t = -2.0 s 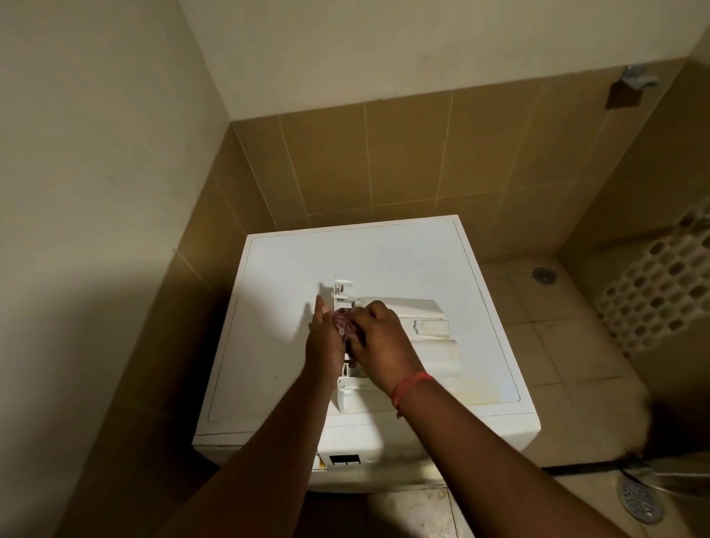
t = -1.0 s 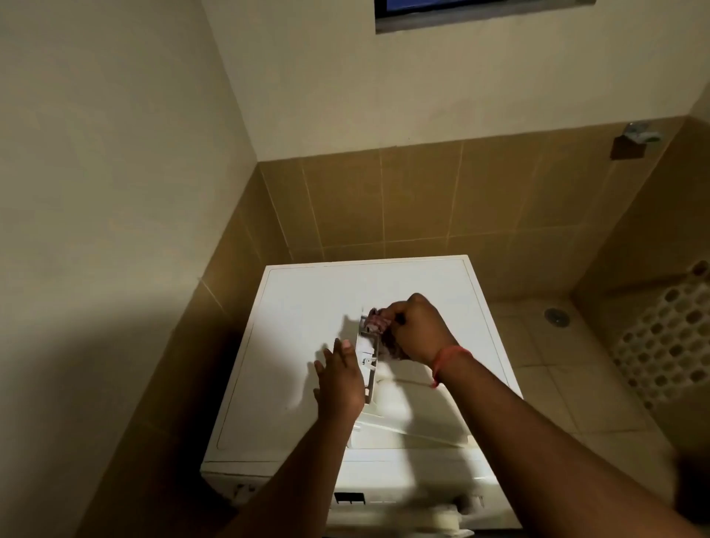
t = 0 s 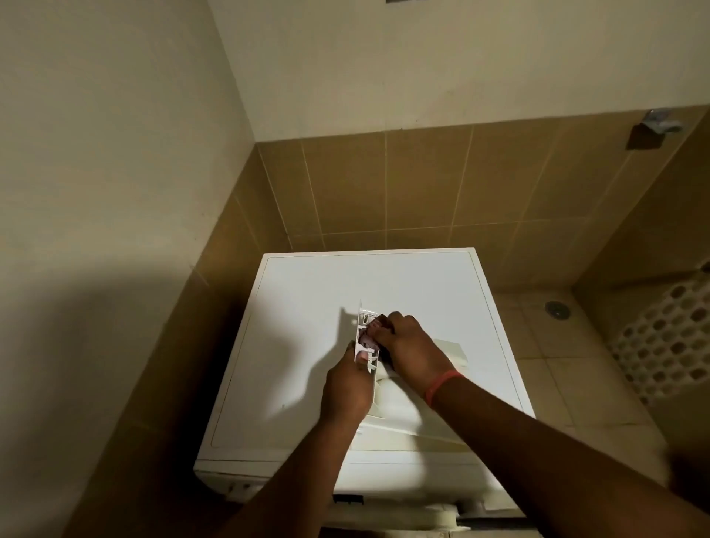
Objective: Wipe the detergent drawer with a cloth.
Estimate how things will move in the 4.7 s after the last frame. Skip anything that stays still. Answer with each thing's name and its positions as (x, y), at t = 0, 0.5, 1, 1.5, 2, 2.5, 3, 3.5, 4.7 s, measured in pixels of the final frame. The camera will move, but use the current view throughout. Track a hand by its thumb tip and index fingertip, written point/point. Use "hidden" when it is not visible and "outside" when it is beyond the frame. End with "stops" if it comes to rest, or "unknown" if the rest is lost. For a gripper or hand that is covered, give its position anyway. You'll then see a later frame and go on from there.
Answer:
white detergent drawer with blue insert: (413, 383) (418, 380) (419, 380) (415, 378) (418, 359) (410, 377) (405, 383) (418, 388) (404, 403)
red checkered cloth: (375, 337) (435, 343) (430, 334) (461, 343) (490, 330) (496, 360) (494, 364) (495, 382) (405, 433)
left hand: (362, 349)/(365, 338) (362, 350)/(360, 338) (361, 351)/(363, 337) (360, 350)/(363, 340) (360, 356)/(366, 331) (344, 412)/(344, 368) (316, 360)/(331, 356) (357, 405)/(358, 364) (353, 400)/(350, 352)
right hand: (374, 351)/(368, 341) (437, 345)/(434, 338) (430, 334)/(435, 339) (457, 334)/(459, 348) (490, 337)/(496, 327) (495, 372)/(480, 339) (492, 376)/(478, 346) (496, 382)/(488, 376) (412, 441)/(405, 438)

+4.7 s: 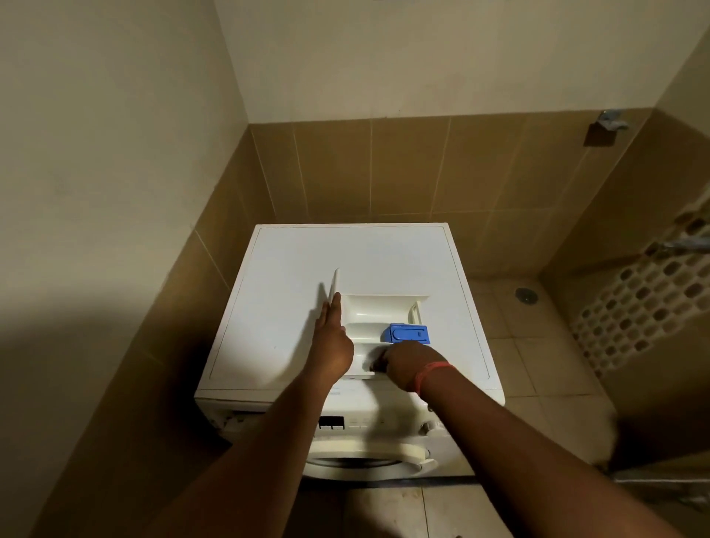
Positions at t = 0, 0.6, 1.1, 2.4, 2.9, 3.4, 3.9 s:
white detergent drawer with blue insert: (379, 334) (378, 333) (378, 332) (370, 324) (372, 325) (365, 321) (366, 319)
red checkered cloth: (380, 362) (358, 367) (380, 364) (422, 337) (424, 309) (338, 326) (336, 277)
left hand: (337, 332)/(335, 292) (334, 328)/(334, 290) (335, 325)/(334, 290) (333, 319)/(327, 288) (331, 312)/(324, 293) (316, 306)/(320, 298) (320, 302)/(319, 293)
right hand: (386, 366)/(380, 368) (356, 374)/(352, 376) (373, 365)/(382, 371) (435, 350)/(418, 337) (438, 314)/(417, 297) (344, 325)/(329, 326) (333, 264)/(328, 271)

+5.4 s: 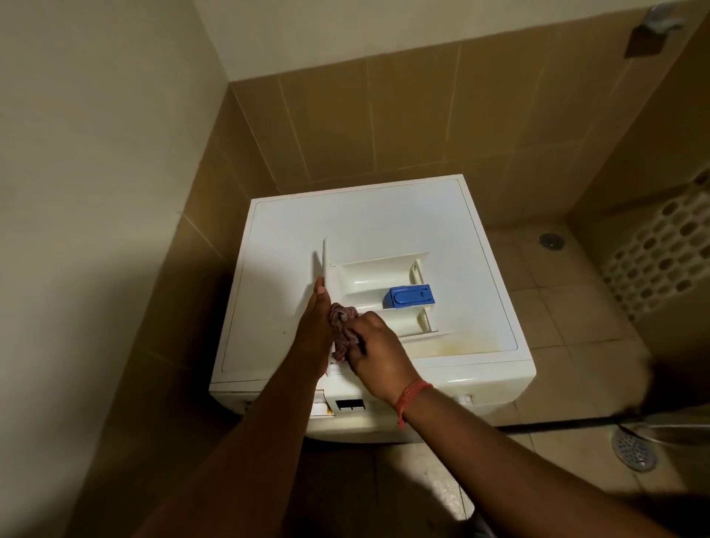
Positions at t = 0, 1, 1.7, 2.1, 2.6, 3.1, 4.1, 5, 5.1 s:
red checkered cloth: (343, 329) (351, 296) (350, 300) (384, 326) (364, 300) (349, 306) (356, 267) (351, 287) (361, 286)
left hand: (320, 288)/(324, 278) (337, 287)/(327, 269) (328, 282)/(326, 269) (327, 281)/(324, 269) (330, 280)/(324, 266) (318, 282)/(312, 267) (321, 281)/(317, 267) stops
right hand: (352, 341)/(339, 324) (350, 311)/(337, 296) (364, 314)/(344, 313) (392, 319)/(381, 320) (376, 322)/(371, 312) (382, 322)/(342, 306) (373, 272)/(352, 268) (367, 291)/(348, 298) (378, 289)/(361, 293)

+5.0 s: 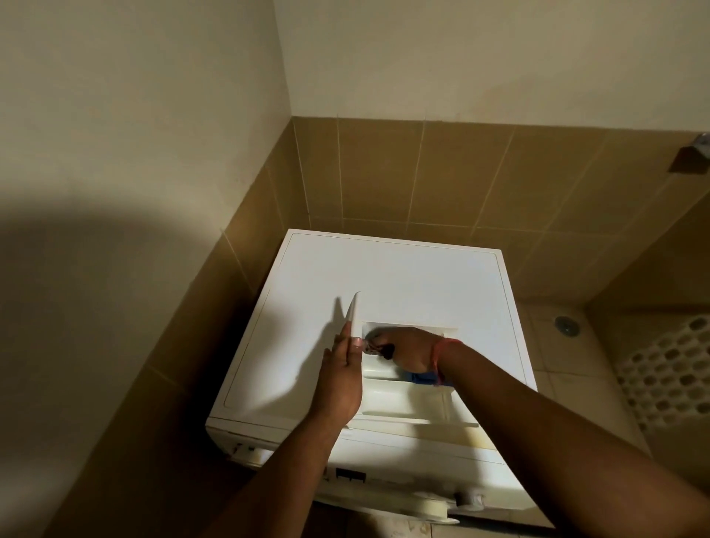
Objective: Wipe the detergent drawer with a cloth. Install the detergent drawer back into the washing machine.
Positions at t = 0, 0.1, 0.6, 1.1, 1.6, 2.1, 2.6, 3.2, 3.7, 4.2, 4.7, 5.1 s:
white detergent drawer with blue insert: (401, 371) (400, 371) (400, 371) (402, 370) (405, 371) (404, 373) (406, 374) (410, 380) (414, 384) (384, 384) (313, 436) (242, 514)
red checkered cloth: (378, 347) (389, 348) (372, 340) (424, 339) (372, 333) (442, 323) (431, 330) (461, 362) (506, 378) (490, 376) (502, 379) (502, 379)
left hand: (356, 336)/(351, 317) (357, 336)/(350, 318) (359, 339)/(352, 318) (357, 338)/(349, 319) (359, 339)/(355, 322) (360, 338)/(354, 320) (360, 340)/(356, 321) (362, 341)/(358, 322) (377, 346)/(369, 332) (346, 390)/(332, 384) (309, 437)/(268, 435) (180, 518)/(184, 515)
right hand: (395, 356)/(372, 358) (406, 357)/(386, 355) (381, 342)/(379, 332) (434, 335)/(437, 321) (383, 334)/(384, 319) (460, 323)/(462, 314) (433, 332)/(432, 324) (478, 363)/(455, 351) (524, 387)/(511, 371) (514, 381)/(519, 362) outside/(355, 445) outside

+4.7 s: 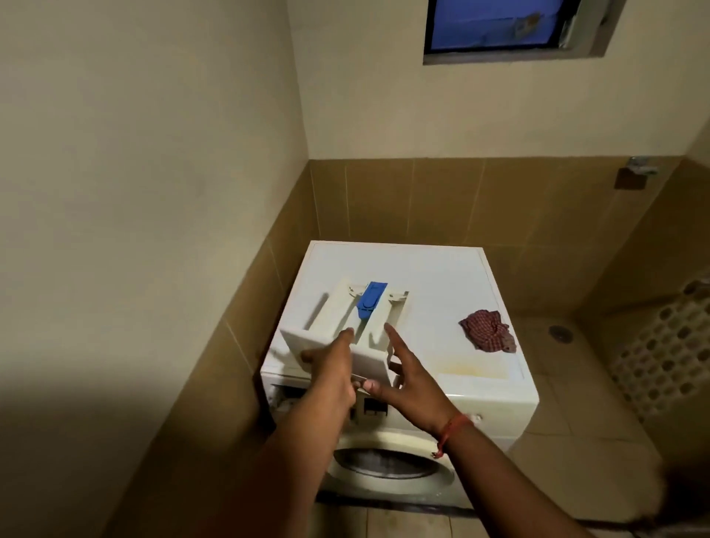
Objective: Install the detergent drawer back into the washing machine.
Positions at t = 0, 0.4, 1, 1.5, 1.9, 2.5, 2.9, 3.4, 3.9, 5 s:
white detergent drawer with blue insert: (355, 326) (323, 359) (307, 433) (288, 497) (291, 470) (298, 444) (301, 434) (306, 418) (304, 409) (318, 396)
left hand: (352, 329)/(320, 345) (277, 366)/(270, 386) (245, 443)/(226, 463) (222, 513)/(204, 529) (231, 482)/(211, 488) (245, 462)/(223, 465) (249, 445)/(227, 448) (263, 418)/(247, 426) (274, 408)/(255, 405) (298, 382)/(289, 341)
right hand: (362, 382)/(383, 326) (335, 393)/(336, 387) (353, 471)/(349, 457) (321, 530)/(328, 522) (311, 495)/(327, 491) (316, 471)/(335, 457) (322, 461)/(333, 447) (330, 437)/(343, 421) (335, 420)/(336, 418) (336, 391)/(349, 353)

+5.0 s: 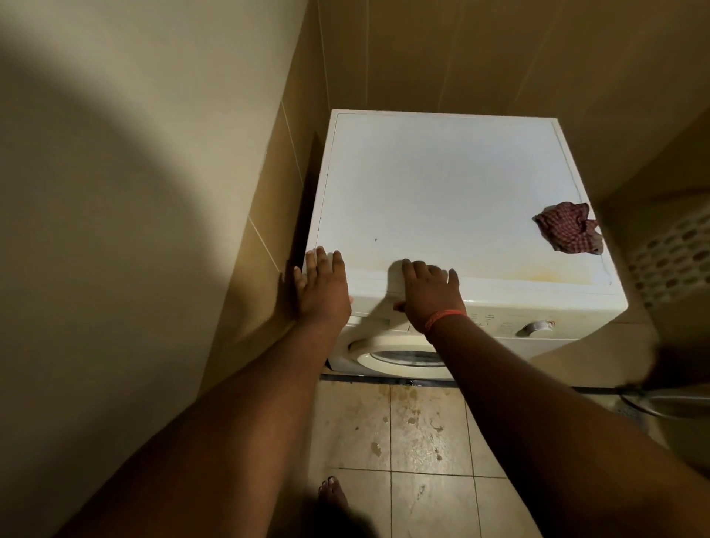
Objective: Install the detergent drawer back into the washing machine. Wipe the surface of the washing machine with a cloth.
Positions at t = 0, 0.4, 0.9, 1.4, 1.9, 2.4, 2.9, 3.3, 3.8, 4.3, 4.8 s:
white detergent drawer with blue insert: (368, 306) (365, 307) (360, 304) (359, 328) (358, 343) (359, 326) (364, 306) stops
red checkered cloth: (569, 227) (569, 227) (569, 227) (569, 227) (569, 227) (569, 227) (569, 227) (569, 227) (547, 236) (561, 254) (578, 283)
left hand: (349, 295)/(334, 247) (333, 284)/(316, 307) (336, 283)/(335, 293) (331, 334)/(323, 344) (331, 378)/(290, 374) (321, 338)/(318, 318) (340, 291)/(345, 228) (447, 247)/(443, 212) (543, 235)/(504, 218) (545, 255)/(501, 234) (559, 286)/(512, 258)
right hand: (395, 303)/(407, 259) (390, 311)/(391, 325) (387, 293)/(375, 305) (385, 346)/(370, 355) (382, 390)/(426, 379) (398, 355)/(404, 336) (397, 310)/(409, 252) (524, 245)/(535, 218) (554, 247)/(538, 223) (576, 262)/(554, 239) (600, 293)/(573, 268)

